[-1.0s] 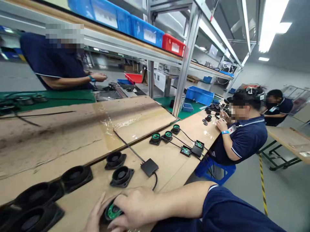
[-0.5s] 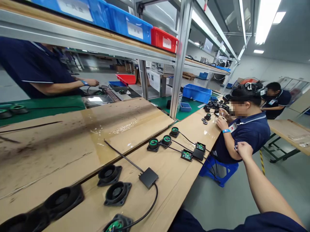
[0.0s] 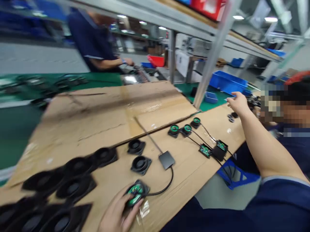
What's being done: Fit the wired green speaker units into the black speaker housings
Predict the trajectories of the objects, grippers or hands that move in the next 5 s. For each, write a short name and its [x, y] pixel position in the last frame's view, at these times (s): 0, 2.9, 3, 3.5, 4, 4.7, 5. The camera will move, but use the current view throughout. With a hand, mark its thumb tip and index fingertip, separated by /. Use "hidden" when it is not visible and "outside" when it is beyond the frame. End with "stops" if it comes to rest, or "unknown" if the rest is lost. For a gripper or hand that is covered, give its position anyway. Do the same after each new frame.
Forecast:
black speaker housing: hidden [127, 166] [124, 168] [118, 171] [119, 171] [110, 174] [108, 179]
wired green speaker unit: hidden hidden hidden hidden [86, 111] [119, 115] [114, 174]

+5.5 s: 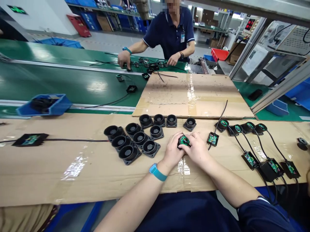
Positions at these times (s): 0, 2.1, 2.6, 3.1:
black speaker housing: [183, 142] hidden [89, 125] [102, 119]
wired green speaker unit: [183, 140] hidden [83, 122] [96, 115]
right hand: [181, 145]/[183, 135] [200, 130]/[199, 129] [194, 131]/[197, 123] [188, 132]/[191, 123]

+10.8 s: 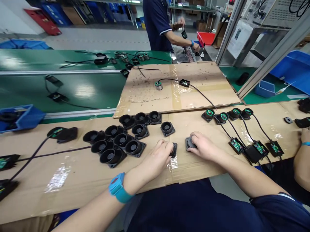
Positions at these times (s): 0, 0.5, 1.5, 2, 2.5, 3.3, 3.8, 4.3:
black speaker housing: [173, 150] [172, 148] [169, 146] [168, 144] [166, 146] [167, 145] [164, 146] [159, 149]
black speaker housing: [191, 143] [189, 134] stops
wired green speaker unit: [158, 85] [158, 85] [158, 85] [158, 85] [158, 85] [182, 94] [228, 112] [176, 142]
small black round part: hidden [185, 150] [261, 98] hidden hidden hidden hidden hidden
left hand: [167, 155]/[172, 153] [174, 154]/[164, 136] unknown
right hand: [188, 150]/[191, 145] [177, 153]/[181, 150] [254, 95]/[259, 96] unknown

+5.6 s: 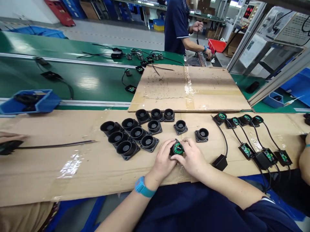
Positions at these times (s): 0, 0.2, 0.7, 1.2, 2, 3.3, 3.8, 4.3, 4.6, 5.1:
right hand: [173, 157]/[177, 143] [181, 160]/[180, 146] [187, 153]/[183, 148] [185, 152]/[185, 154] [181, 154]/[178, 141] [175, 160]/[180, 149] [187, 149]/[183, 148] [184, 151]/[181, 152] [177, 156]/[174, 147] [177, 155]/[175, 146]

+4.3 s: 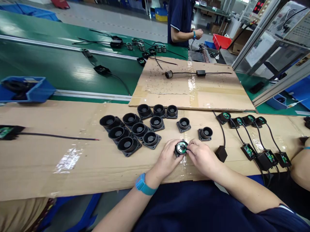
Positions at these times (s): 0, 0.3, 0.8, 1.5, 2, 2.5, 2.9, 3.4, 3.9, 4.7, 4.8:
black speaker housing: [181, 149] [180, 149] [182, 147] [180, 149] [179, 148] [181, 148] [157, 149] outside [77, 112] stops
black speaker housing: [205, 133] [205, 133] [205, 133] [205, 133] [205, 133] [205, 133] [205, 133] [205, 133] [205, 133] [195, 135] [195, 137]
wired green speaker unit: [182, 148] [181, 147] [183, 146] [181, 147] [180, 146] [181, 146] [152, 151] outside [70, 109] stops
wired green speaker unit: [169, 74] [169, 74] [169, 74] [169, 74] [169, 74] [169, 74] [169, 74] [169, 74] [169, 74] [168, 77] [175, 79]
left hand: [183, 153]/[182, 141] [184, 157]/[177, 136] [167, 166]/[166, 138] [175, 152]/[175, 141] [180, 157]/[180, 145] [185, 153]/[183, 142] [161, 153]/[151, 141] outside unknown
right hand: [188, 150]/[185, 150] [181, 155]/[178, 145] [181, 154]/[180, 144] [182, 153]/[180, 144] [182, 153]/[179, 143] [205, 165]/[202, 151] [208, 170]/[205, 151] [201, 154]/[199, 150] [205, 130]/[203, 124] [169, 82]/[170, 74] [174, 86]/[176, 78]

